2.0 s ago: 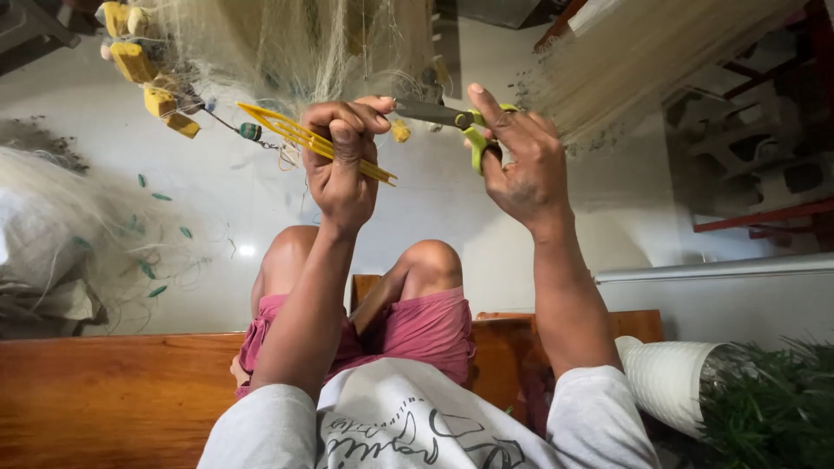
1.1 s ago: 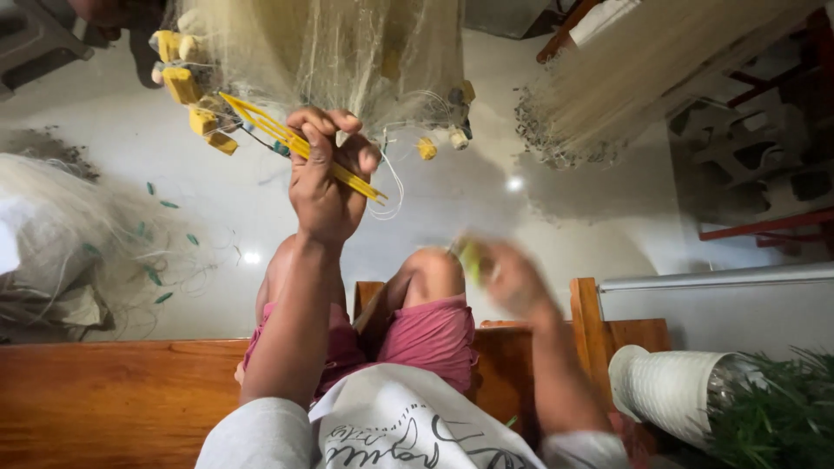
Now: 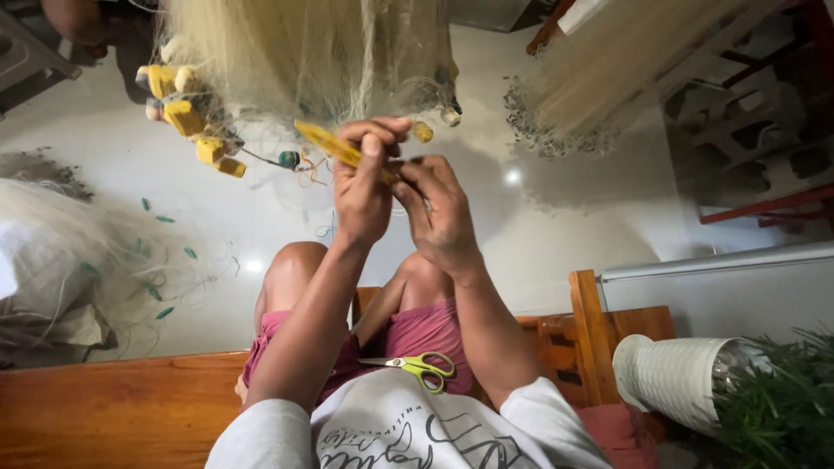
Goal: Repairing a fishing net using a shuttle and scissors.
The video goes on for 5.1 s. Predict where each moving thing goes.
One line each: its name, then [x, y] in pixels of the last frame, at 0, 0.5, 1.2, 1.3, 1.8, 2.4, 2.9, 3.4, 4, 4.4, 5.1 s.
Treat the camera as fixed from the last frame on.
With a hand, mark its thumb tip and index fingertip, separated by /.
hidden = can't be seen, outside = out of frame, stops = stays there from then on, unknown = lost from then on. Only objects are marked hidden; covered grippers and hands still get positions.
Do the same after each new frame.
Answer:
yellow netting shuttle: [349, 152] [694, 221] [663, 236] [600, 220] [490, 233] [468, 257] [432, 276] [464, 125] [360, 140] [383, 333] [467, 142]
pale fishing net with yellow floats: [306, 72] [303, 75] [311, 74] [316, 73] [321, 64] [303, 68] [295, 88] [287, 96] [298, 70] [310, 64] [304, 72]
left hand: [370, 136]/[384, 141] [323, 135]/[319, 147] [381, 125]/[370, 116] [391, 127]/[385, 100] [359, 122]/[366, 102] [370, 136]/[351, 118] [410, 172]/[367, 136] [412, 194]/[365, 153] [397, 164]/[370, 123] [393, 136]/[355, 100] [429, 186]/[367, 102]
right hand: [400, 184]/[392, 169] [636, 223]/[646, 211] [624, 253]/[637, 212] [579, 240]/[586, 205] [489, 257]/[476, 232] [473, 280]/[453, 258] [452, 294]/[432, 270] [455, 129]/[438, 129] [361, 136]/[364, 110] [379, 332]/[365, 316] [424, 153]/[431, 107]

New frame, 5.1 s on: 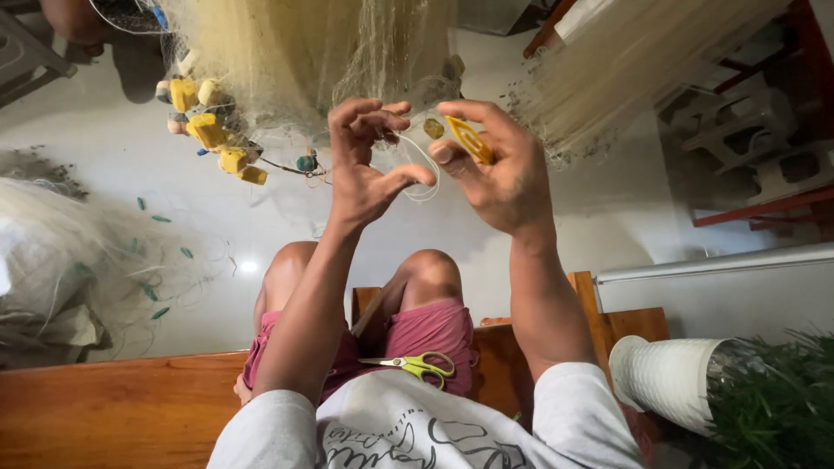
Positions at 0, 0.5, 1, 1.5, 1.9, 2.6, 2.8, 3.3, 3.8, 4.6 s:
yellow netting shuttle: [474, 142] [501, 157] [540, 225] [471, 246] [448, 137] [481, 107] [458, 113] [477, 217] [446, 215] [485, 264]
pale fishing net with yellow floats: [313, 72] [302, 80] [284, 81] [294, 76] [304, 78] [311, 80] stops
left hand: [434, 186]/[373, 103] [430, 190]/[366, 113] [418, 155]/[358, 117] [400, 154]/[362, 112] [401, 161]/[366, 109] [401, 139]/[375, 118] [377, 146]/[379, 118] [389, 128]/[384, 114] [400, 142]/[383, 111] [380, 146]/[365, 126]
right hand: [432, 152]/[439, 108] [459, 141]/[462, 143] [532, 209]/[518, 233] [487, 273]/[492, 201] [452, 141]/[437, 129] [445, 117]/[448, 118] [438, 127]/[429, 103] [464, 247]/[458, 226] [418, 209]/[404, 200] [450, 251]/[436, 240]

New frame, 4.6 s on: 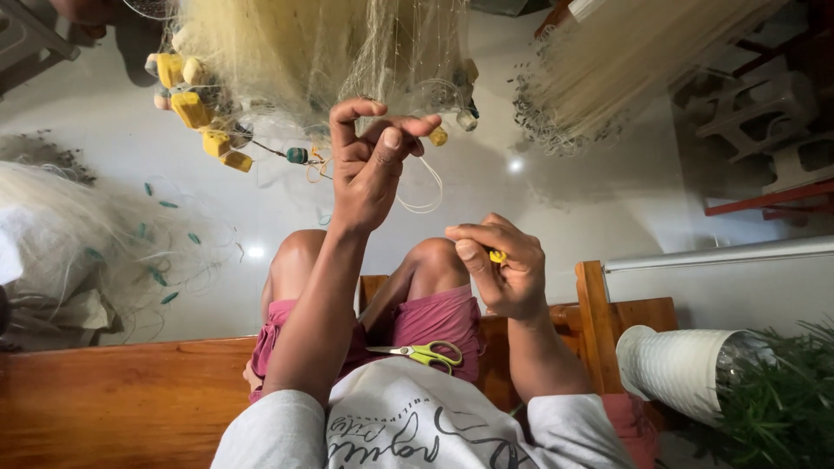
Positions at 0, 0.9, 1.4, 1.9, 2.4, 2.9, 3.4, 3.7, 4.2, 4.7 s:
yellow netting shuttle: [498, 257] [506, 286] [433, 257] [531, 89] [444, 80] [672, 149] [565, 305] [544, 269] [540, 256] [528, 256]
pale fishing net with yellow floats: [315, 68] [307, 80] [301, 69] [310, 62] [324, 53] [337, 62] [347, 84] [349, 87] [346, 76] [344, 60]
left hand: [390, 132]/[374, 111] [397, 154]/[387, 139] [422, 144]/[406, 117] [390, 96]/[409, 111] [397, 59]/[403, 82] [436, 80]/[455, 86] [441, 111]/[483, 105] [449, 98]/[480, 72] [425, 144]/[446, 149] [380, 125]/[392, 139]
right hand: [462, 244]/[448, 232] [455, 275]/[446, 265] [407, 282]/[401, 228] [475, 95]/[474, 89] [456, 92]/[442, 42] [653, 161]/[673, 132] [555, 314]/[550, 297] [561, 274]/[557, 258] [556, 262]/[549, 246] [534, 265]/[527, 249]

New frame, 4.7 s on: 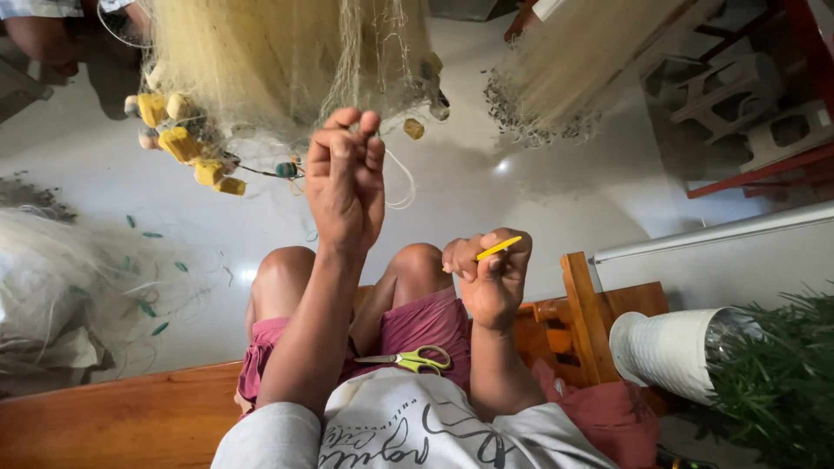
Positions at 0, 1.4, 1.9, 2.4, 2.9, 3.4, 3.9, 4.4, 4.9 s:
yellow netting shuttle: [491, 251] [520, 249] [454, 282] [454, 301] [426, 283] [426, 75] [369, 129] [366, 258] [394, 169]
pale fishing net with yellow floats: [289, 78] [262, 93] [264, 94] [271, 88] [258, 92] [239, 103] [226, 107] [206, 107] [239, 90]
left hand: [333, 138]/[347, 150] [383, 169]/[392, 167] [312, 193]/[335, 199] [373, 176]/[349, 171] [368, 166]/[337, 164] [382, 188]/[344, 183] [378, 206]/[345, 186] [348, 171]/[316, 169] [301, 169]/[294, 149]
right hand: [497, 260]/[490, 245] [523, 259]/[518, 240] [453, 297]/[446, 280] [448, 318]/[435, 296] [426, 296]/[404, 281] [396, 103]/[368, 117] [347, 179]/[317, 154] [372, 296]/[348, 284] [376, 197]/[376, 144]

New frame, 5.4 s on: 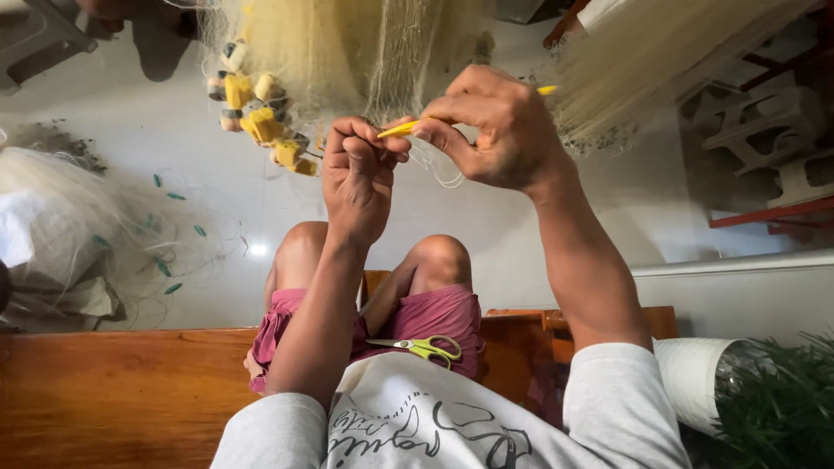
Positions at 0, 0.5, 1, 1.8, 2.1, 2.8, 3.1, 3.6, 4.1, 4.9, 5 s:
yellow netting shuttle: [465, 112] [609, 169] [446, 214] [470, 347] [511, 367] [526, 347] [543, 352] [524, 337] [478, 310] [424, 47] [433, 72]
pale fishing net with yellow floats: [341, 68] [364, 76] [347, 75] [309, 68] [304, 69] [308, 78] [317, 81] [317, 69] [324, 53] [338, 49] [337, 51]
left hand: [349, 145]/[371, 142] [341, 145]/[388, 163] [384, 164]/[377, 160] [354, 159]/[357, 157] [365, 166]/[372, 165] [375, 171]/[381, 174] [375, 170]/[381, 174] [338, 155]/[347, 170] [293, 132]/[294, 138] [350, 101]/[329, 130] [354, 107]/[330, 131]
right hand: [418, 126]/[422, 119] [559, 175]/[527, 166] [424, 214]/[398, 195] [479, 350]/[415, 323] [473, 353]/[441, 353] [472, 336]/[446, 329] [496, 338]/[461, 327] [493, 340]/[452, 322] [436, 297]/[422, 287] [374, 48]/[361, 66] [384, 72]/[379, 77]

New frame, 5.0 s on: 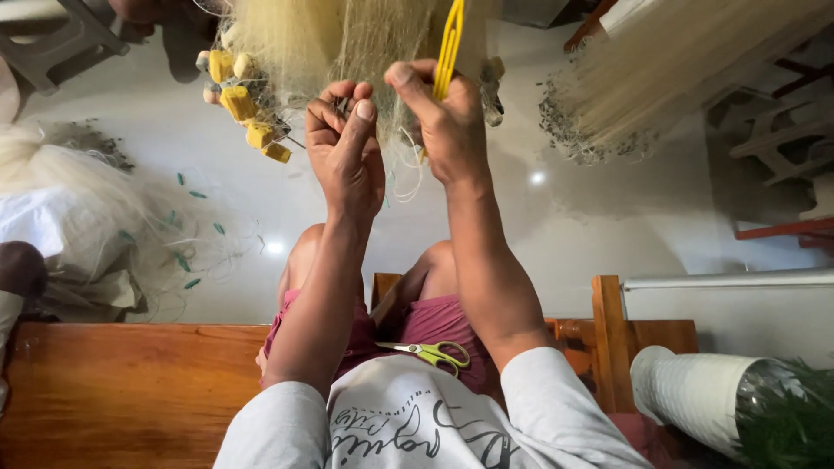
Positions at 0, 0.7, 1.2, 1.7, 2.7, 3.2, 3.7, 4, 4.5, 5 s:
yellow netting shuttle: [443, 76] [475, 103] [497, 112] [489, 96] [543, 207] [556, 235] [556, 326] [505, 95] [461, 97] [477, 109]
pale fishing net with yellow floats: [349, 55] [353, 76] [353, 70] [343, 55] [332, 61] [333, 68] [323, 65] [322, 62] [326, 57] [344, 61]
left hand: [365, 109]/[341, 133] [404, 143]/[377, 148] [391, 157]/[394, 157] [382, 145]/[375, 144] [340, 145]/[339, 140] [366, 149]/[348, 150] [386, 147]/[348, 147] [339, 112]/[342, 126] [346, 106]/[353, 116] [360, 109]/[374, 123]
right hand: [394, 75]/[390, 80] [433, 101]/[429, 108] [447, 113]/[445, 130] [435, 99]/[431, 115] [507, 198]/[494, 196] [522, 221]/[515, 237] [524, 357]/[510, 306] [506, 97]/[505, 98] [435, 98]/[436, 84] [459, 106]/[468, 104]

